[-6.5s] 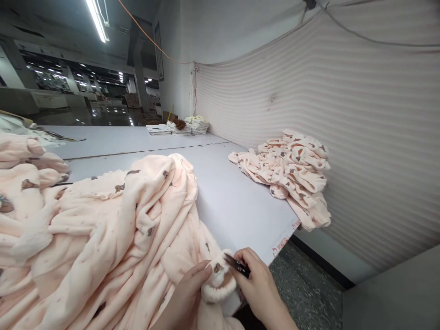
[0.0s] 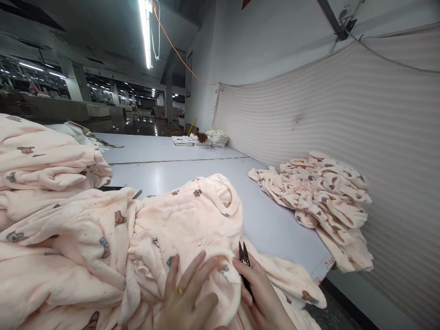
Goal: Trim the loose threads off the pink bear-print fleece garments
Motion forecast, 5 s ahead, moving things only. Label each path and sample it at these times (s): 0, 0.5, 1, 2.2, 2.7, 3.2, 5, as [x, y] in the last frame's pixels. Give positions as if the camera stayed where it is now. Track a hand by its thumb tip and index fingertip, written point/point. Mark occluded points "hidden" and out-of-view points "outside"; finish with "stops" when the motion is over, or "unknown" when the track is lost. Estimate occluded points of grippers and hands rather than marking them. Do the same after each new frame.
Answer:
black thread snips: [245, 263] [242, 213] hidden [259, 234] [263, 230] [240, 210] [237, 240]
pink bear-print fleece garment: [196, 247] [194, 249] [193, 224] [197, 223] [198, 229] [197, 227] [206, 239]
left hand: [219, 308]/[214, 293] [198, 313]/[195, 313] [219, 235]/[220, 235] [226, 278]/[227, 252] [215, 281]/[216, 270] [221, 239]/[222, 227] [211, 239]/[219, 236]
right hand: [234, 256]/[235, 260] [235, 212]/[235, 205] unknown

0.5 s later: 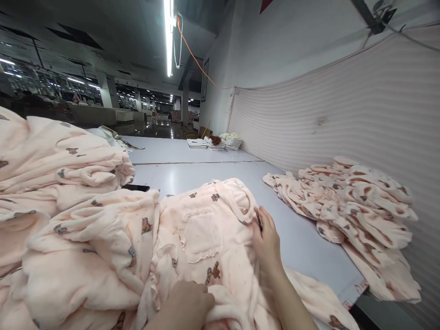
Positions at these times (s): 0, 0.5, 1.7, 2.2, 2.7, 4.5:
black thread snips: [259, 221] hidden [277, 244] [283, 241] [257, 217] [253, 248]
pink bear-print fleece garment: [210, 252] [209, 227] [212, 226] [214, 233] [212, 231] [221, 244]
left hand: [213, 319]/[210, 319] [235, 241]/[236, 241] [242, 287]/[243, 260] [231, 289]/[231, 277] [237, 246]/[238, 233] [227, 245]/[235, 242]

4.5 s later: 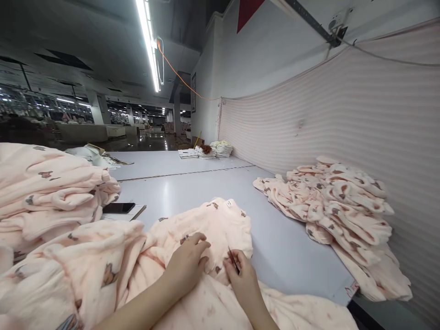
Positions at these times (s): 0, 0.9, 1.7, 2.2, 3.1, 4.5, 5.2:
black thread snips: [234, 262] [250, 233] [275, 254] [270, 266] [265, 288] [260, 248] [270, 248]
pink bear-print fleece garment: [199, 261] [202, 253] [206, 252] [203, 260] [202, 256] [202, 256] [211, 252]
right hand: [227, 261]/[226, 261] [242, 228]/[241, 229] [262, 249]/[266, 253] [257, 265]/[258, 263] [255, 286]/[251, 274] [246, 238]/[244, 236] [258, 245]/[261, 244]

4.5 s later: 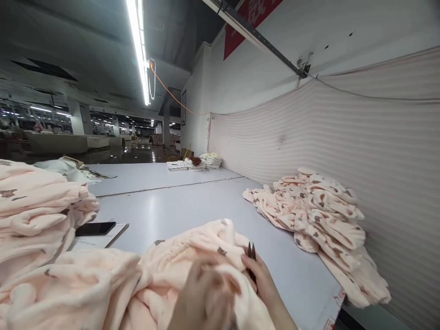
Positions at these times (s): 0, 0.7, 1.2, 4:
black thread snips: [251, 260] [261, 260] [258, 277] [288, 291]
pink bear-print fleece garment: [192, 275] [201, 270] [200, 273] [222, 286]
left hand: [222, 272]/[224, 267] [235, 314]/[238, 302] [233, 293]/[231, 302] [261, 284]/[258, 277]
right hand: [237, 251]/[235, 249] [249, 258]/[252, 256] [244, 274]/[248, 276] [276, 279]/[270, 271]

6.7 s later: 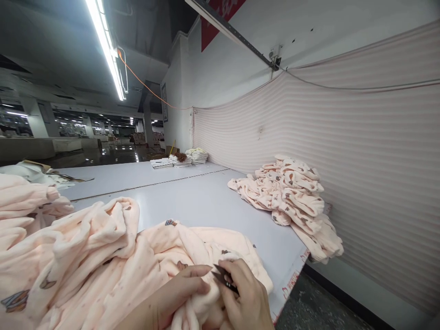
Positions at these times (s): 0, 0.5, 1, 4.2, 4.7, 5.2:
black thread snips: [225, 280] [244, 283] [234, 288] [223, 282] [273, 256] [248, 280]
pink bear-print fleece garment: [186, 275] [191, 270] [188, 272] [201, 276] [201, 268] [201, 271]
left hand: [204, 289]/[212, 275] [195, 266]/[197, 258] [209, 263]/[202, 256] unknown
right hand: [228, 283]/[220, 271] [228, 276]/[232, 254] [226, 289]/[222, 275] [218, 280]/[214, 268] [263, 255]/[268, 261] [235, 277]/[233, 272]

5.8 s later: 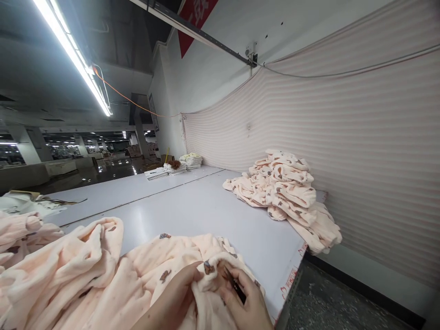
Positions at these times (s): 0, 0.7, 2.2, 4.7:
black thread snips: [236, 286] [237, 271] [237, 323] [244, 300]
pink bear-print fleece garment: [182, 280] [183, 280] [182, 297] [183, 297]
left hand: [208, 276]/[217, 267] [203, 278]/[204, 279] [202, 282]/[196, 270] unknown
right hand: [224, 285]/[223, 277] [230, 279]/[228, 266] [227, 321]/[224, 311] [231, 295]/[232, 299]

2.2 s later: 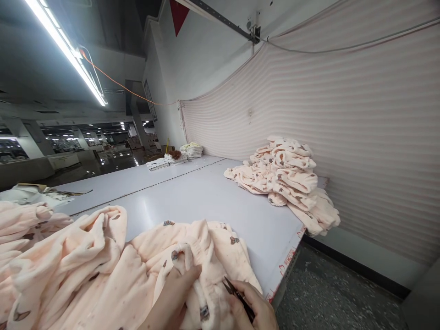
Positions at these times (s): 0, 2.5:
black thread snips: [237, 296] [244, 277]
right hand: [227, 294]/[225, 286] [232, 272]/[233, 276]

